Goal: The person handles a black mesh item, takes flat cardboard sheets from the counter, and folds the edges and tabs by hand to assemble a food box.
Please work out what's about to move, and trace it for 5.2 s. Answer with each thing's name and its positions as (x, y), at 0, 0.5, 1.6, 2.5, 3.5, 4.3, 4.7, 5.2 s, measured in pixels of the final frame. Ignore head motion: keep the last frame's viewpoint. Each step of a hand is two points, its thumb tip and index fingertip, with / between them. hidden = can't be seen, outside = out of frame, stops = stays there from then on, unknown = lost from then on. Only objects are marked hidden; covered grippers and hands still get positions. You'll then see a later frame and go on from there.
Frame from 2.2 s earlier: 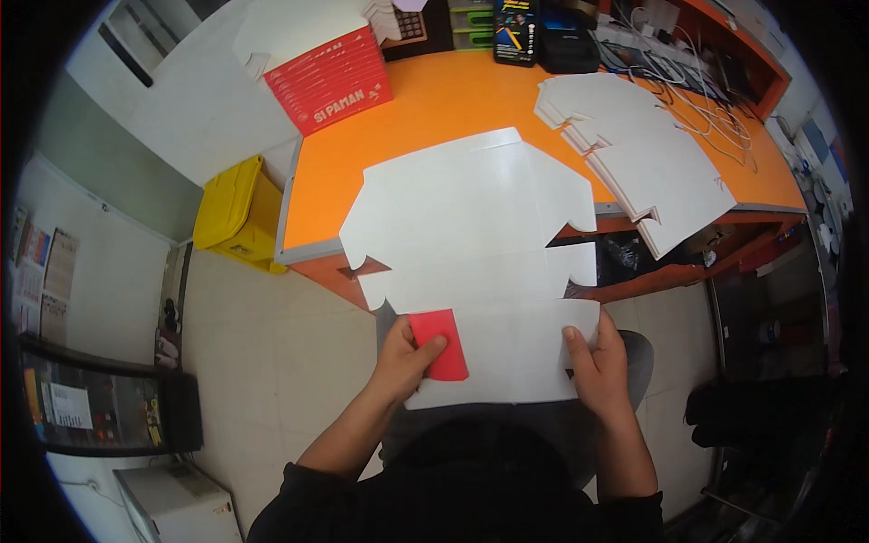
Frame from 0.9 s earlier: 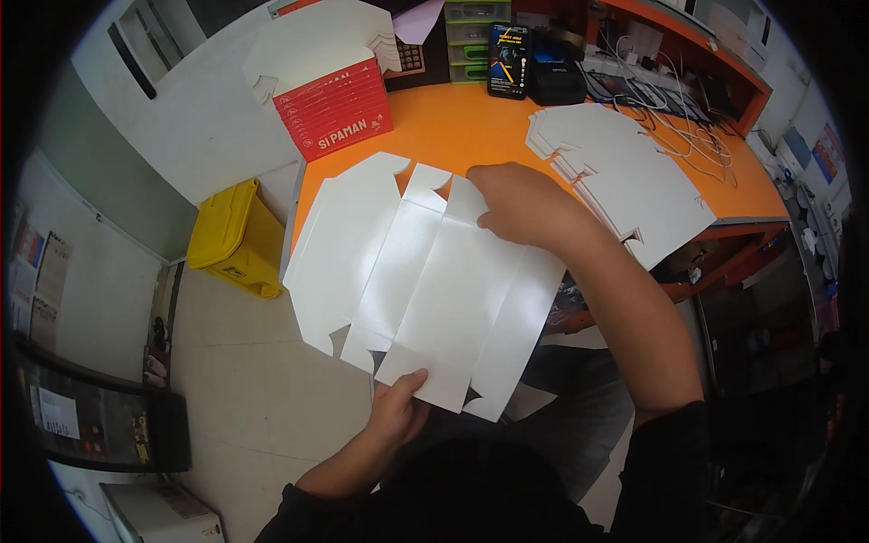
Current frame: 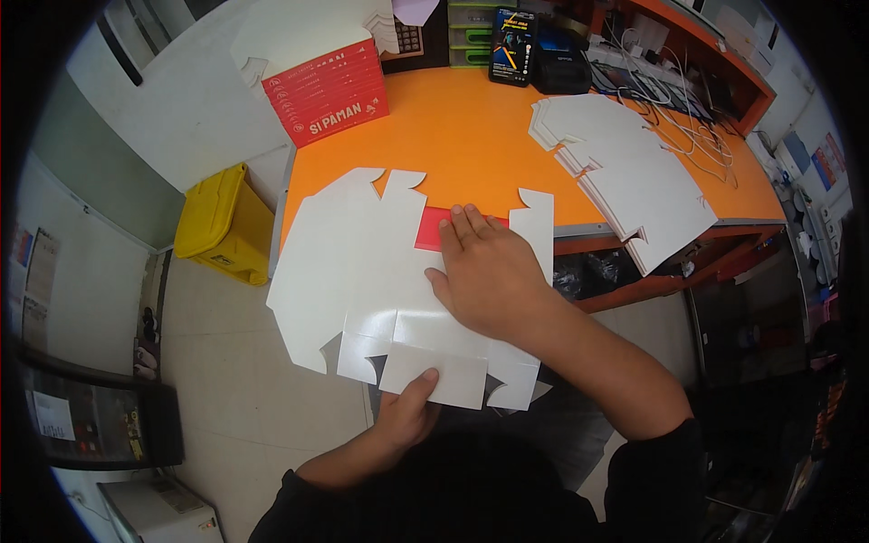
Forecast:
bunch of white and red cardboard box blanks: (410, 285) (406, 274) (398, 262) (407, 256) (374, 231) (371, 228) (388, 229) (385, 227)
left hand: (429, 371)/(431, 336) (401, 356)/(404, 325) (379, 324)/(388, 300) (382, 325)/(394, 300) (397, 287)/(404, 259) (399, 290)/(405, 262) (464, 346)/(453, 304) (316, 323)/(350, 301)
right hand: (444, 265)/(455, 218) (462, 211)/(462, 190) (521, 222)/(520, 189) (520, 214)/(513, 187) (500, 254)/(499, 247) (488, 246)/(489, 220) (529, 225)/(530, 220) (480, 313)/(453, 276)

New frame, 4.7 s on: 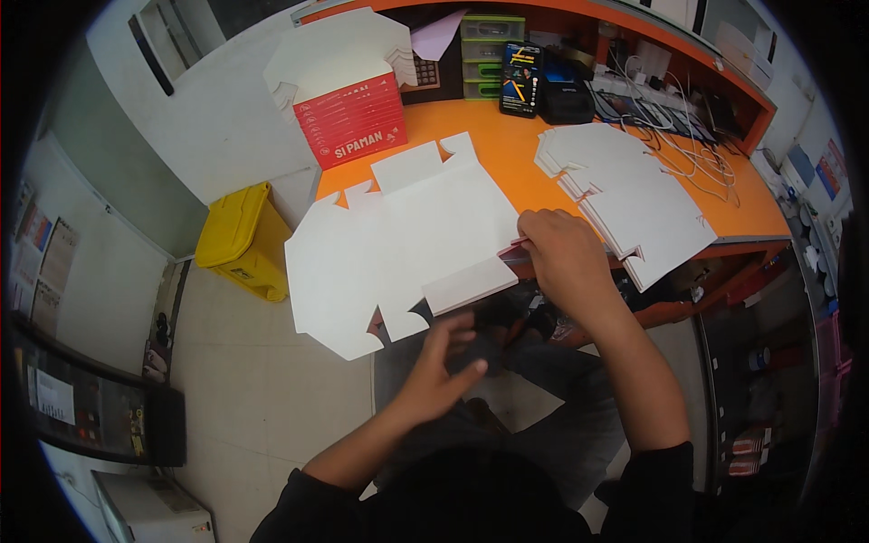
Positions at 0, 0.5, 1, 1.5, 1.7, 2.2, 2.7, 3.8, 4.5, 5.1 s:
bunch of white and red cardboard box blanks: (405, 244) (402, 243) (400, 235) (396, 227) (390, 224) (391, 225) (396, 252) (401, 268) (408, 269) (414, 266)
left hand: (471, 357)/(463, 318) (333, 326)/(366, 309) (365, 310)/(381, 299) (366, 307)/(381, 300) (363, 309)/(379, 303) (362, 309)/(382, 307) (355, 320)/(372, 310) (374, 351)/(380, 331) (374, 348)/(380, 334) (368, 344)/(373, 325)
right hand: (533, 244)/(534, 239) (485, 322)/(460, 286) (428, 317)/(419, 301) (410, 268)/(407, 260) (400, 264)/(404, 255) (399, 267)/(403, 246) (396, 241)/(401, 227) (395, 203)/(379, 193) (384, 239)/(384, 231) (400, 236)/(394, 224)

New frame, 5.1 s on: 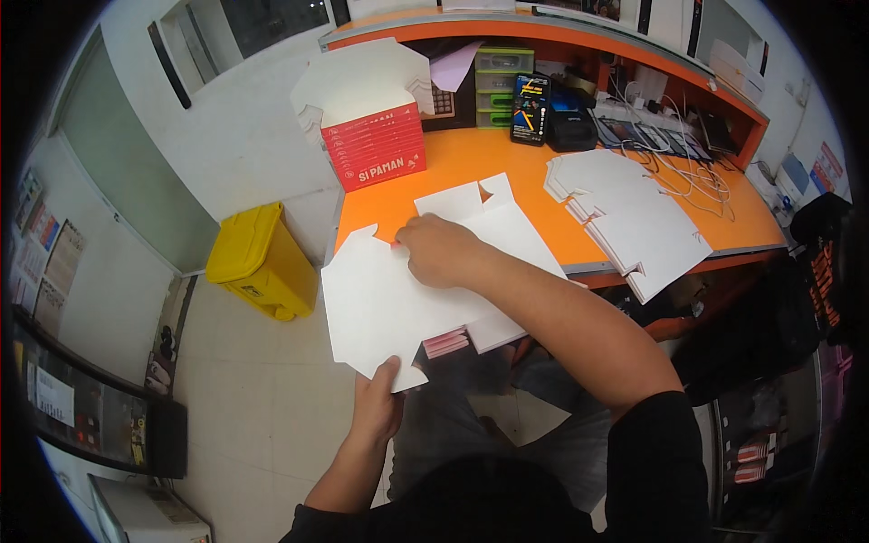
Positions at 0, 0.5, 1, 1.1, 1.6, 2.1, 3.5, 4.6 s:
bunch of white and red cardboard box blanks: (434, 282) (442, 289) (442, 300) (455, 288) (661, 216) (661, 217) (654, 212) (655, 210)
left hand: (392, 355)/(395, 338) (362, 348)/(365, 329) (333, 333)/(349, 319) (317, 325)/(344, 309) (471, 365)/(478, 355) (495, 407)/(498, 399) (505, 414)/(507, 406) (506, 413)/(507, 407)
right hand: (422, 254)/(415, 243) (444, 227)/(440, 198) (508, 237)/(510, 218) (534, 224)/(533, 211) (703, 250)/(713, 250) (661, 274)/(669, 223) (654, 275)/(653, 245) (662, 270)/(657, 244)

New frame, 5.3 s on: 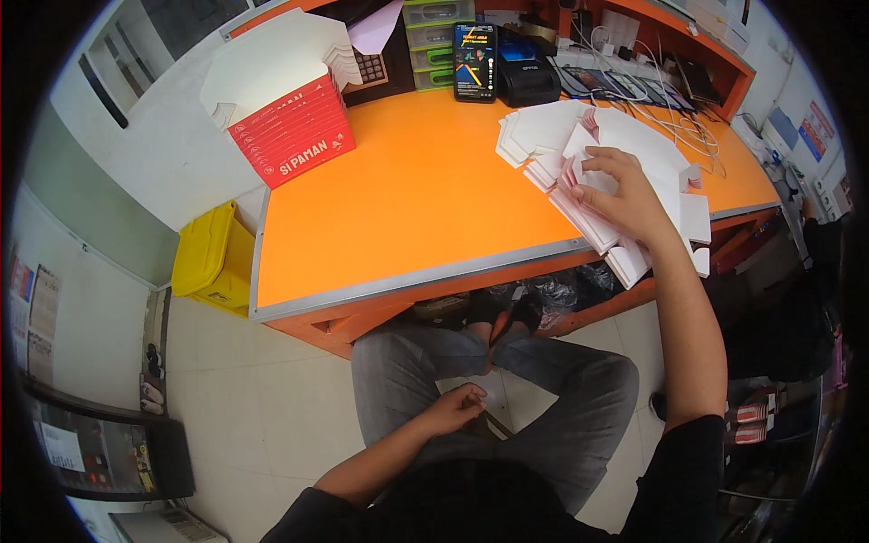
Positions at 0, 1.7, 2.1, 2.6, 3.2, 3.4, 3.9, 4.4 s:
single white and red cardboard food box blank: hidden (632, 160) (643, 172) (642, 167) (632, 171) (640, 167) (590, 201) (524, 289)
left hand: (483, 406)/(485, 397) (484, 407)/(485, 397) (485, 406)/(486, 396) (486, 407)/(487, 397) (598, 279)/(626, 231) (601, 275)/(625, 223) (583, 319)/(591, 262) (490, 381)/(506, 341)
right hand: (578, 196)/(585, 166) (641, 139)/(628, 139) (588, 173)/(585, 156) (621, 201)/(606, 178) (633, 167)/(628, 150) (656, 142)/(651, 121) (640, 331)/(638, 309) (532, 438)/(524, 429)

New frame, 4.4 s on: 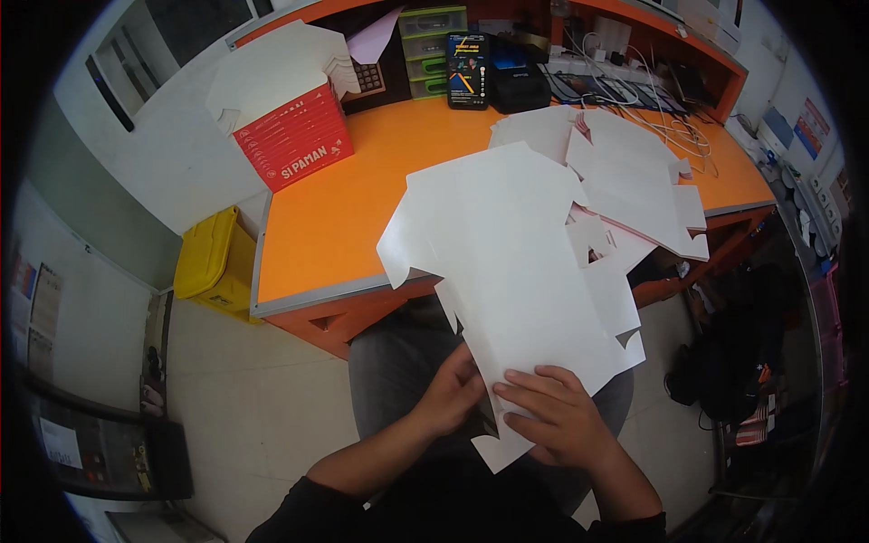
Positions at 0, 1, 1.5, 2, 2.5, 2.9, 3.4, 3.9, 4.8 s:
single white and red cardboard food box blank: (513, 285) (487, 305) (468, 315) (415, 297) (395, 298) (390, 296) (466, 345) (509, 371) (508, 362)
left hand: (481, 373)/(497, 337) (486, 404)/(484, 376) (470, 398)/(470, 391) (425, 377)/(430, 354) (409, 364)/(405, 338) (432, 380)/(423, 349) (477, 457)/(482, 417) (491, 423)/(488, 380) (485, 389)/(470, 351)
right hand: (523, 431)/(514, 422) (479, 418)/(474, 380) (463, 433)/(457, 394) (456, 467)/(453, 425) (463, 402)/(467, 394) (465, 402)/(467, 390) (474, 452)/(473, 436) (478, 400)/(476, 389) (503, 357)/(509, 361)

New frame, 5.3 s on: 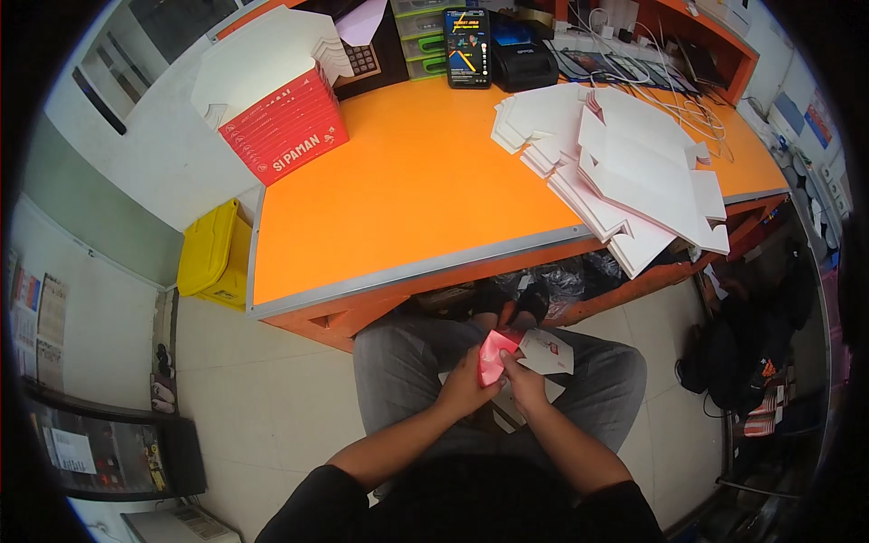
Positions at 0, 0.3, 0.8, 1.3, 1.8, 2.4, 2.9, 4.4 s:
single white and red cardboard food box blank: (521, 354) (523, 357) (518, 354) (516, 351) (497, 329) (520, 347) (509, 346) (512, 353)
left hand: (500, 383)/(482, 343) (502, 378)/(486, 347) (491, 362)/(483, 345) (490, 359)/(480, 343) (459, 334)/(473, 333) (497, 364)/(502, 360) (470, 322)/(493, 326) (486, 342)/(497, 334)
right hand: (503, 354)/(509, 356) (502, 357)/(505, 350) (500, 359)/(494, 352) (498, 360)/(484, 361) (551, 332)/(572, 328) (576, 337)/(571, 323) (543, 391)/(535, 379) (528, 398)/(517, 380)

